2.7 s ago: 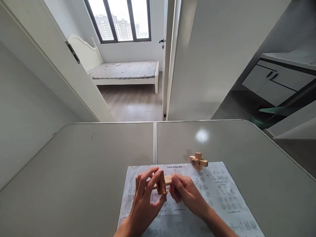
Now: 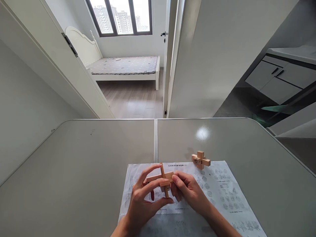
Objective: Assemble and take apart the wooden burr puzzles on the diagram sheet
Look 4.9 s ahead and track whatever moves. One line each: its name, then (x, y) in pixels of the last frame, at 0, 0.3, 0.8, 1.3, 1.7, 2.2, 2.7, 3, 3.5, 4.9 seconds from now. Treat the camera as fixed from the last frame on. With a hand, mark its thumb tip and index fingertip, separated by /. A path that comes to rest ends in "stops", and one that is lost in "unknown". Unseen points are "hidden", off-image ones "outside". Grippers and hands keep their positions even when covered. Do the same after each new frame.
reddish slotted wooden puzzle piece: (165, 183) (165, 183) (165, 184) (165, 183) (165, 183) (163, 186) (152, 183) (140, 171) (136, 163) (136, 174)
reddish C-notched wooden puzzle piece: (161, 179) (161, 178) (163, 178) (163, 177) (163, 176) (164, 170) (165, 169) (165, 170) (164, 171) (162, 181)
reddish slotted wooden puzzle piece: (164, 180) (164, 180) (164, 179) (164, 179) (164, 179) (166, 169) (167, 171) (167, 172) (166, 173) (163, 184)
left hand: (170, 197)/(168, 184) (170, 196)/(168, 185) (171, 196)/(169, 184) (170, 197)/(169, 183) (169, 194)/(169, 183) (165, 189)/(169, 189) (152, 180)/(156, 181) (140, 166)/(141, 165) (138, 164)/(137, 162) (150, 177)/(154, 179)
right hand: (173, 175)/(174, 191) (172, 176)/(174, 191) (172, 175)/(173, 190) (172, 175)/(173, 189) (172, 174)/(174, 189) (172, 174)/(175, 188) (174, 173)/(178, 188) (174, 174)/(179, 189) (173, 175)/(178, 189) (172, 183)/(171, 192)

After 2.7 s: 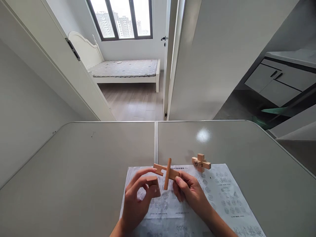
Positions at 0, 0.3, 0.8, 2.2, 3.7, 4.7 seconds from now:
reddish slotted wooden puzzle piece: (154, 186) (141, 173) (137, 166) (137, 178) stops
reddish C-notched wooden puzzle piece: (166, 172) (165, 173) (165, 174) (163, 184) stops
reddish slotted wooden puzzle piece: (168, 174) (167, 175) (167, 176) (164, 187) (168, 192) (172, 191)
left hand: (152, 183)/(157, 184) (141, 169)/(142, 168) (139, 167)/(138, 164) (151, 180)/(155, 182) (155, 179)/(159, 182) (156, 178)/(158, 182)
right hand: (175, 176)/(178, 191) (175, 177)/(180, 192) (174, 178)/(179, 192) (172, 186)/(172, 196) unknown

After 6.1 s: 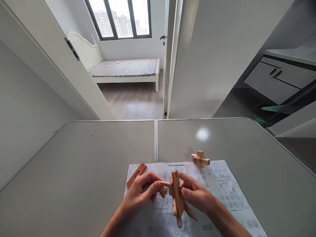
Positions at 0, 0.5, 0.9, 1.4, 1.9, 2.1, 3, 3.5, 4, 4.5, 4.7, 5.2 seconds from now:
reddish C-notched wooden puzzle piece: (166, 186) (166, 187) (167, 186) (166, 181) (165, 175) (165, 178) (162, 180) (161, 180) (158, 179) (157, 177) (157, 177) (157, 180)
reddish slotted wooden puzzle piece: (177, 193) (176, 195) (181, 190) (180, 184) (183, 177) (182, 176) (176, 180) (175, 180) (173, 184) (170, 185) (170, 187) (164, 190)
left hand: (162, 182)/(164, 186) (161, 182)/(163, 187) (161, 182)/(160, 188) (159, 177)/(161, 183) (155, 174)/(158, 174) (158, 178)/(160, 173) (161, 182)/(164, 180) (159, 186)/(163, 181) (153, 184)/(161, 180) (154, 181)/(159, 181) (155, 181)/(160, 183) (162, 185)/(166, 186)
right hand: (183, 188)/(168, 186) (181, 192)/(167, 196) (181, 184)/(169, 188) (182, 174)/(168, 176) (182, 168)/(173, 170) (180, 168)/(172, 168) (174, 173)/(174, 181) (172, 173)/(172, 169) (172, 176)/(169, 171) (171, 176)/(167, 171) (170, 177)/(167, 171) (169, 181)/(163, 176)

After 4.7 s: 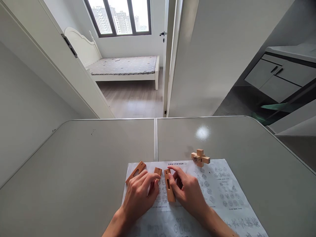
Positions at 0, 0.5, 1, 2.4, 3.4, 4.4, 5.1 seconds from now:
reddish C-notched wooden puzzle piece: (157, 176) (156, 178) (154, 180) (140, 175) stops
reddish slotted wooden puzzle piece: (170, 186) (164, 188) (162, 186) (147, 177) stops
pale wooden burr puzzle: (200, 157) (200, 157) (200, 157) (200, 157) (201, 159) (186, 213) (184, 230)
left hand: (155, 180)/(159, 182) (162, 184)/(165, 185) (163, 191)/(161, 192) (165, 194)/(171, 200) (166, 200)/(172, 205) outside/(195, 220) outside/(191, 210)
right hand: (170, 175)/(166, 170) (168, 180)/(163, 175) (169, 182)/(162, 177) (185, 163)/(189, 166) (188, 161)/(195, 158) outside outside

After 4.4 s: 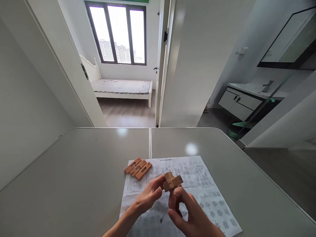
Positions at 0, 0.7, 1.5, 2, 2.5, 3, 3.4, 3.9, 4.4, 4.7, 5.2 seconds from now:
pale wooden burr puzzle: (172, 182) (170, 187) (175, 192) (178, 192) (177, 191) (179, 190) (181, 189) (181, 188) (183, 192) (180, 190) (174, 193)
left hand: (163, 189)/(177, 182) (165, 193)/(175, 179) (175, 207)/(176, 183) (181, 210)/(177, 179) (180, 205)/(176, 180) (174, 186)/(175, 185) (175, 186)/(173, 189) (175, 186)/(173, 191) (178, 189)/(176, 191) (177, 188)/(178, 183) (179, 200)/(181, 185)
right hand: (170, 214)/(175, 211) (177, 195)/(169, 206) (174, 200)/(174, 214) (178, 193)/(173, 194) (179, 193)/(174, 194) (180, 192)/(176, 194) (181, 192)/(178, 193) (181, 192)/(180, 194) (180, 197)/(179, 186) (179, 193)/(175, 186) (176, 198)/(170, 190)

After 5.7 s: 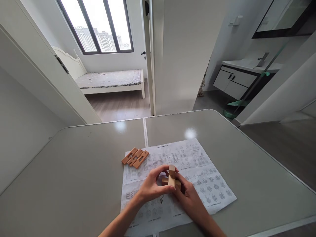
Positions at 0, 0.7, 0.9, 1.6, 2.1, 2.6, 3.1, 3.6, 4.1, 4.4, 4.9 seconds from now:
pale wooden burr puzzle: (172, 180) (171, 187) (173, 186) (156, 169) (151, 171) (151, 167) stops
pale notched wooden puzzle bar: (172, 177) (165, 185) (158, 167) (145, 164) (144, 161) (143, 164) stops
left hand: (177, 189)/(178, 172) (170, 195)/(176, 179) (162, 176)/(164, 162) (146, 170)/(150, 157) (143, 169)/(148, 153) (135, 151)/(136, 148) (130, 148)/(131, 147) (129, 149)/(129, 147) (132, 149)/(131, 147) stops
right hand: (170, 182)/(163, 177) (171, 185)/(171, 194) (172, 182)/(169, 191) (153, 164)/(163, 172) (145, 167)/(157, 174) (150, 161)/(153, 165) (157, 157)/(157, 155) (169, 144)/(168, 148) (169, 147)/(168, 151) stops

